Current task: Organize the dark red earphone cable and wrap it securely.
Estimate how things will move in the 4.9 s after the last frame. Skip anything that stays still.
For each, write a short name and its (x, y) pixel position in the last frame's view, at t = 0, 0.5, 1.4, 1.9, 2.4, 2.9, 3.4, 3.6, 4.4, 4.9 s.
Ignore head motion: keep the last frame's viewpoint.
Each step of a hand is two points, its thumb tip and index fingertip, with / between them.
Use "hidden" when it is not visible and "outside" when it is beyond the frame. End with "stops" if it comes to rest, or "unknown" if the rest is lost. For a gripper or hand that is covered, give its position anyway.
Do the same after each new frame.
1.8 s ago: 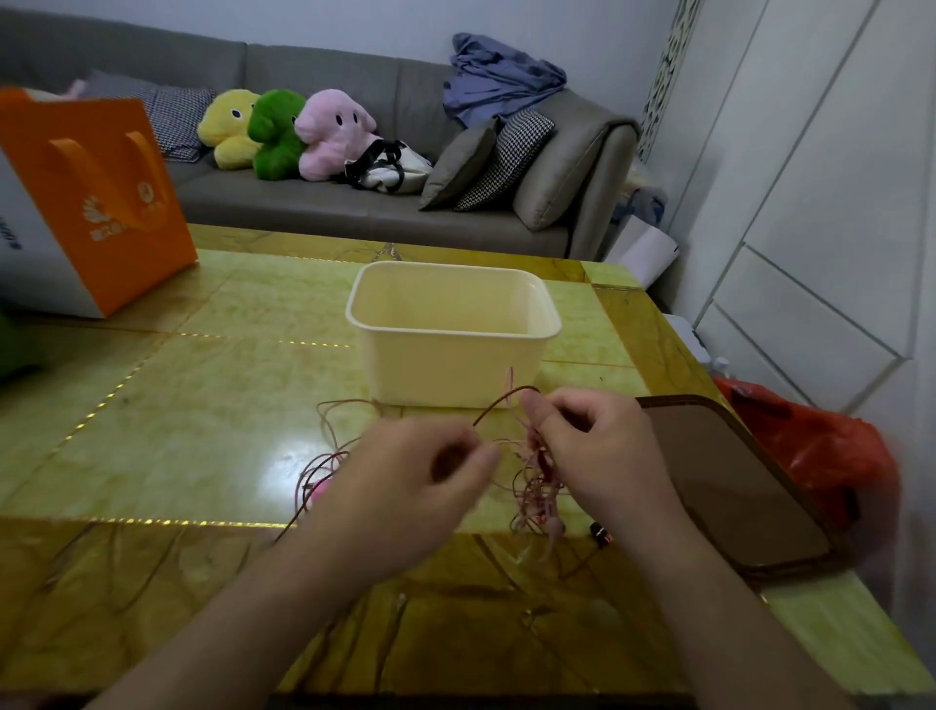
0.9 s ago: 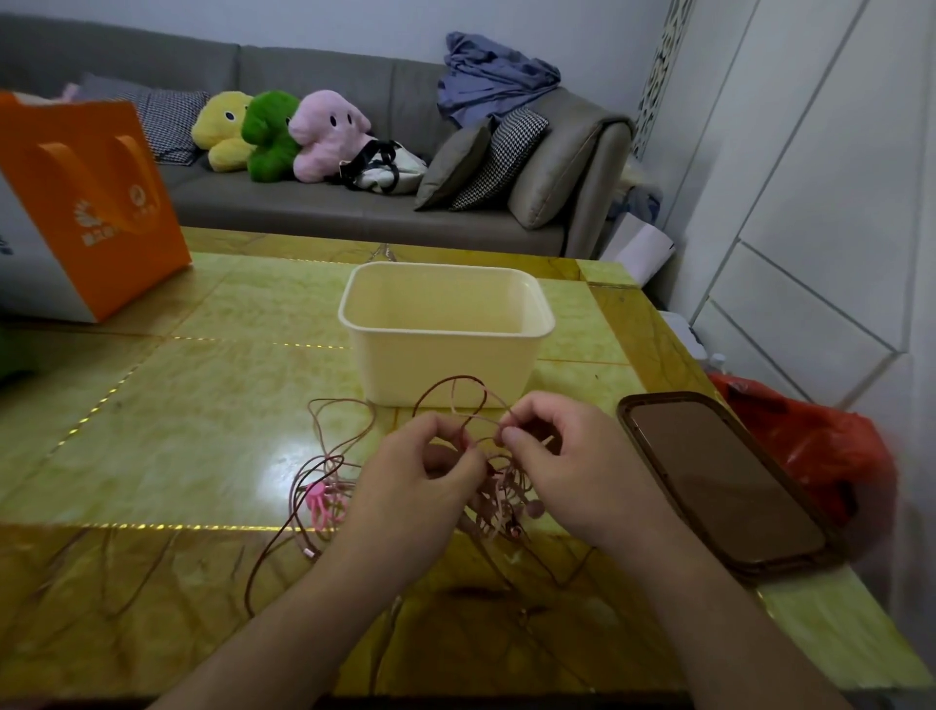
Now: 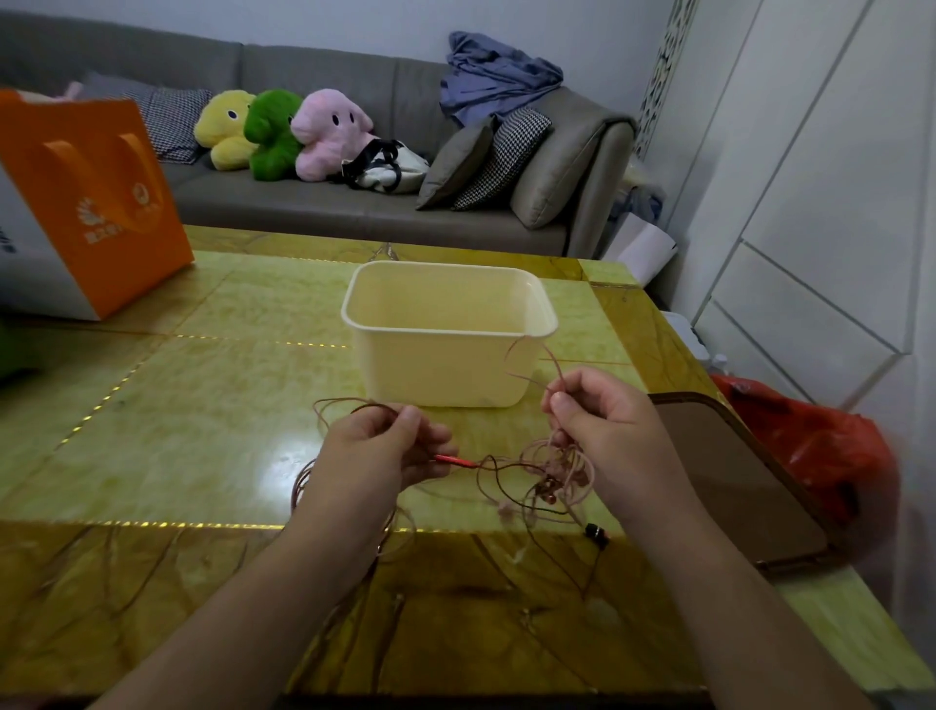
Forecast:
dark red earphone cable: (456, 461) (438, 469) (466, 529) (449, 507) (455, 472) (454, 470) (464, 458) (462, 457) (453, 465) (409, 520)
pale pink earphone cable: (559, 466) (611, 439) (601, 438) (565, 450) (553, 436) (515, 453) (504, 489) (502, 494) (509, 506) (540, 483)
left hand: (412, 411)/(430, 431) (335, 377)/(356, 390) (390, 443)/(354, 467) (508, 471)/(516, 499) (436, 422)/(436, 431) (428, 406)/(436, 421) (406, 394)/(418, 411) (401, 398)/(412, 409) (394, 392)/(412, 408) (373, 387)/(384, 395)
right hand: (557, 398)/(546, 410) (633, 379)/(621, 386) (613, 382)/(602, 391) (563, 393)/(554, 401) (561, 404)/(549, 406) (482, 450)/(487, 421) (510, 451)/(498, 451) (502, 451)/(491, 448) (497, 446)/(497, 427) (533, 423)/(525, 436)

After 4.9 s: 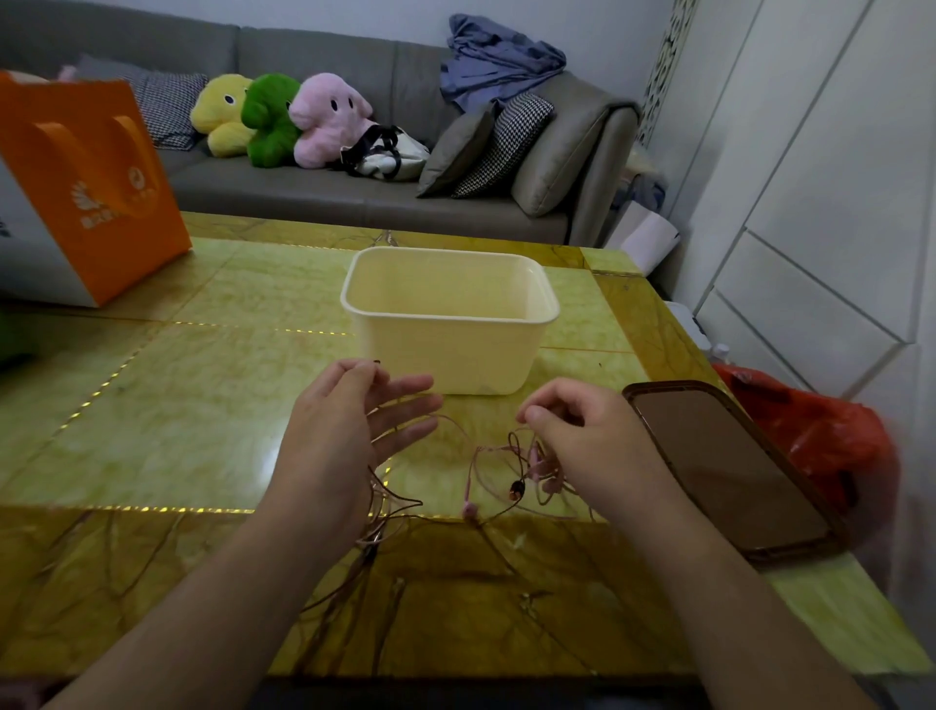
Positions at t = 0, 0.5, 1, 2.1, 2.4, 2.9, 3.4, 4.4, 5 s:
dark red earphone cable: (409, 505) (418, 496) (361, 473) (361, 472) (366, 479) (367, 479) (362, 470) (353, 475) (339, 481)
pale pink earphone cable: (541, 468) (568, 447) (555, 455) (550, 455) (546, 450) (542, 454) (543, 456) (531, 470) (507, 476)
left hand: (373, 372)/(384, 380) (363, 429)/(346, 465) (510, 465)/(500, 438) (507, 471)/(504, 466) (503, 448)/(503, 498) (513, 468)/(504, 486) (502, 447)/(486, 432) (517, 455)/(493, 419) (478, 422)/(467, 429)
right hand: (535, 409)/(526, 422) (563, 425)/(552, 392) (544, 431)/(532, 394) (539, 433)/(526, 396) (544, 430)/(532, 396) (539, 431)/(525, 395) (539, 435)/(527, 401) (510, 422)/(498, 424) (492, 436)/(475, 414)

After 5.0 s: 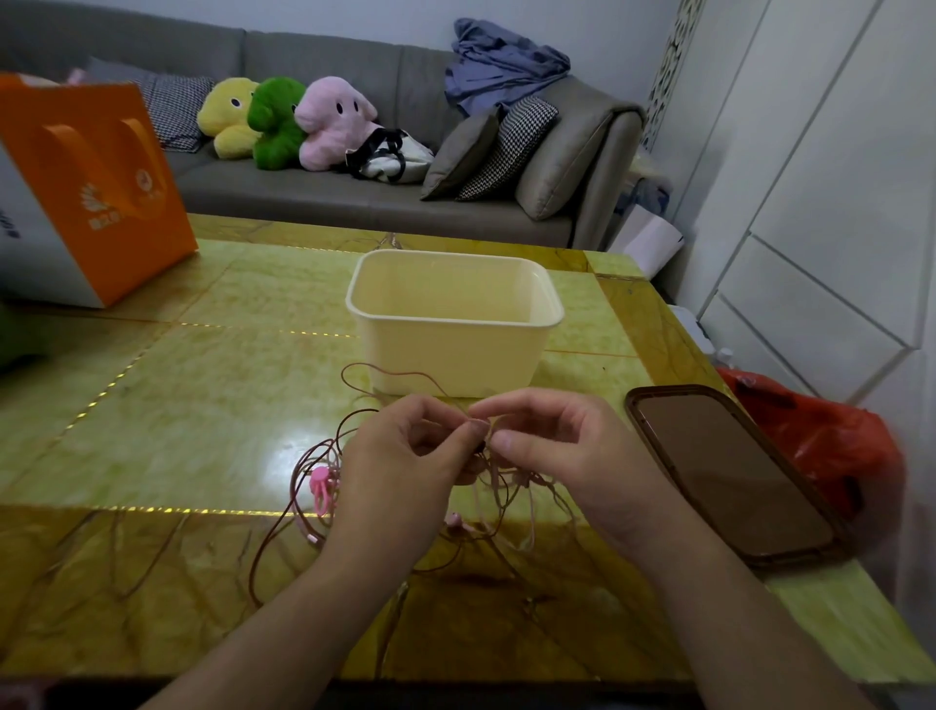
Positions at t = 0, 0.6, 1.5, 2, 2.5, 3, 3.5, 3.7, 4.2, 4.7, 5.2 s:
dark red earphone cable: (344, 483) (355, 483) (357, 476) (415, 511) (381, 519) (368, 518) (369, 505) (370, 507) (385, 495) (473, 338) (437, 421)
pale pink earphone cable: (512, 480) (519, 474) (530, 472) (617, 427) (601, 470) (628, 471) stops
left hand: (482, 426)/(472, 432) (479, 431)/(478, 433) (502, 450)/(509, 418) (432, 456)/(455, 444) (346, 438)/(374, 444) (408, 448)/(399, 477) (349, 448)/(342, 454) (337, 485)/(279, 479) (388, 489)/(401, 480) (348, 327)/(350, 370) (412, 352)/(425, 394)
right hand: (497, 439)/(479, 417) (511, 423)/(500, 416) (512, 463)/(488, 419) (637, 399)/(609, 387) (607, 440)/(624, 381) (439, 511)/(423, 424) (392, 564)/(404, 530) (441, 544)/(435, 537) (421, 494)/(419, 501) (609, 339)/(609, 366) (423, 459)/(412, 411)

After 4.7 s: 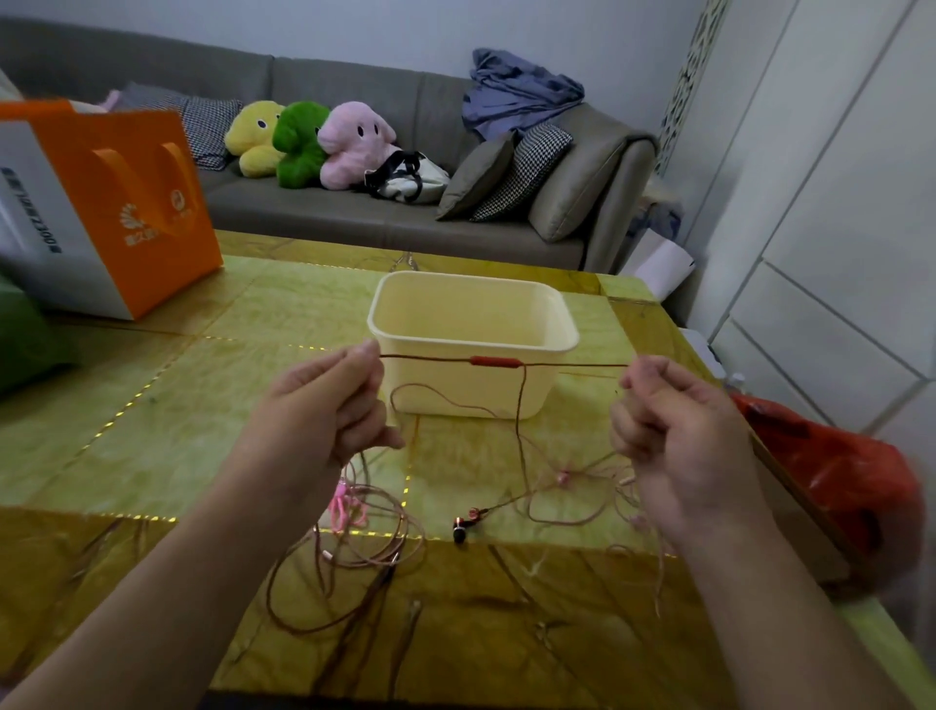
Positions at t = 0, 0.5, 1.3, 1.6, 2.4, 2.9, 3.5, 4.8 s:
dark red earphone cable: (494, 363) (460, 444) (485, 426) (519, 400) (538, 437) (524, 471) (484, 478) (481, 466)
left hand: (375, 349)/(376, 391) (438, 377)/(448, 417) (464, 420)/(447, 458) (427, 396)/(430, 425) (485, 450)/(478, 490) (451, 423)/(471, 441) (465, 457)/(495, 439) (464, 458)/(487, 452)
right hand: (626, 367)/(626, 394) (442, 479)/(433, 432) (504, 432)/(498, 463) (590, 445)/(595, 404) (473, 495)/(435, 428) (570, 429)/(547, 450) (487, 447)/(468, 458) (480, 466)/(490, 495)

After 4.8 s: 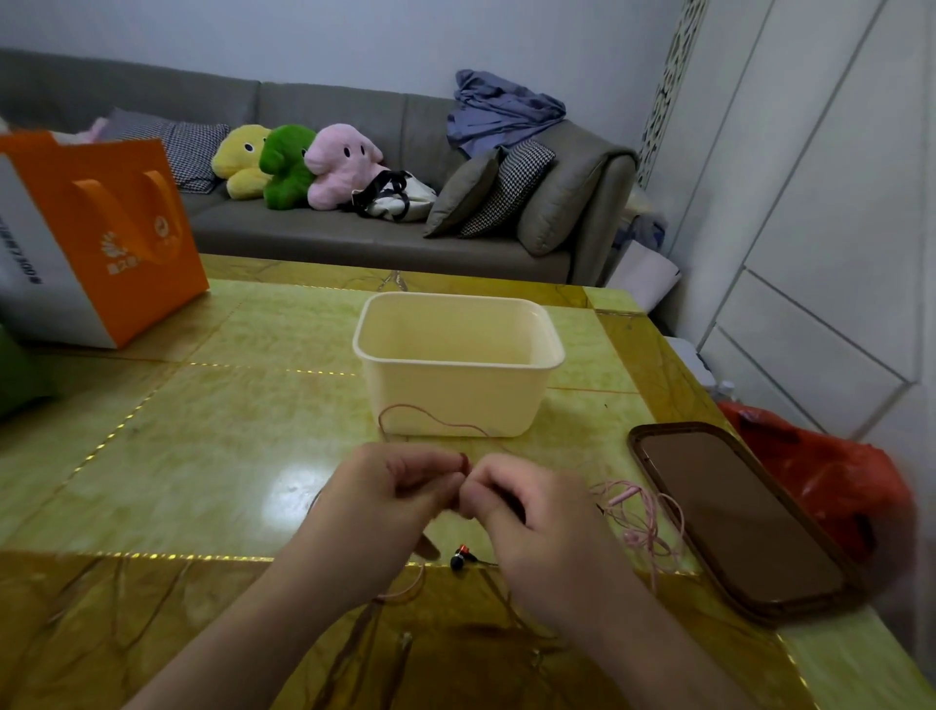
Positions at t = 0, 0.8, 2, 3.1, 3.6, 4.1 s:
dark red earphone cable: (468, 490) (445, 470) (517, 510) (475, 509) (443, 459) (473, 506)
left hand: (451, 483)/(474, 476) (435, 442)/(446, 419) (456, 498)/(470, 504) (451, 497)/(479, 520) (438, 453)/(456, 431) (464, 480)/(480, 523)
right hand: (466, 491)/(477, 521) (457, 500)/(464, 535) (543, 432)/(519, 440) (484, 473)/(496, 507) (450, 507)/(461, 543) (482, 469)/(491, 509)

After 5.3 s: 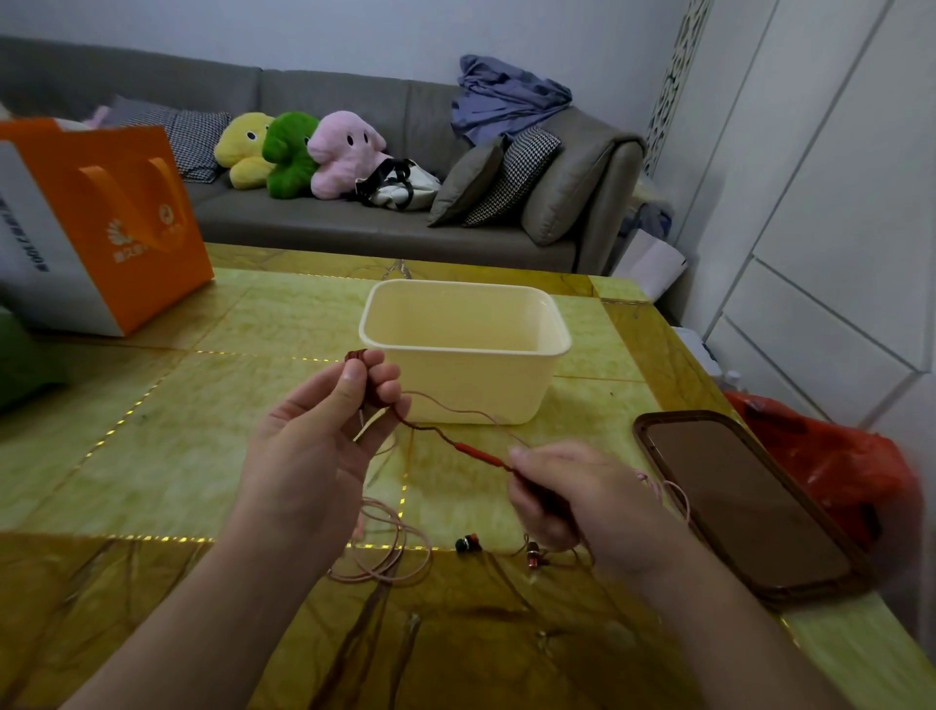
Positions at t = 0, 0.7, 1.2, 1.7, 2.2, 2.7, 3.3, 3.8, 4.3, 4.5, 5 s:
dark red earphone cable: (431, 432) (415, 471) (418, 442) (436, 471) (483, 451) (501, 438) (513, 428) (482, 425) (490, 428) (505, 418) (495, 405)
left hand: (361, 376)/(383, 366) (374, 376)/(397, 367) (356, 372)/(374, 366) (393, 397)/(412, 414) (474, 453)/(483, 487) (458, 439)/(468, 479) (417, 418)/(431, 451) (411, 404)/(424, 441) (459, 442)/(455, 469) (444, 426)/(444, 455) (401, 390)/(407, 400)
right hand: (505, 451)/(533, 517) (534, 432)/(521, 412) (484, 485)/(463, 485) (510, 460)/(497, 474) (510, 448)/(500, 447) (556, 423)/(572, 421) (663, 375)/(684, 400) (591, 454)/(613, 449) (513, 430)/(504, 439) (551, 413)/(555, 446) (648, 371)/(664, 425)

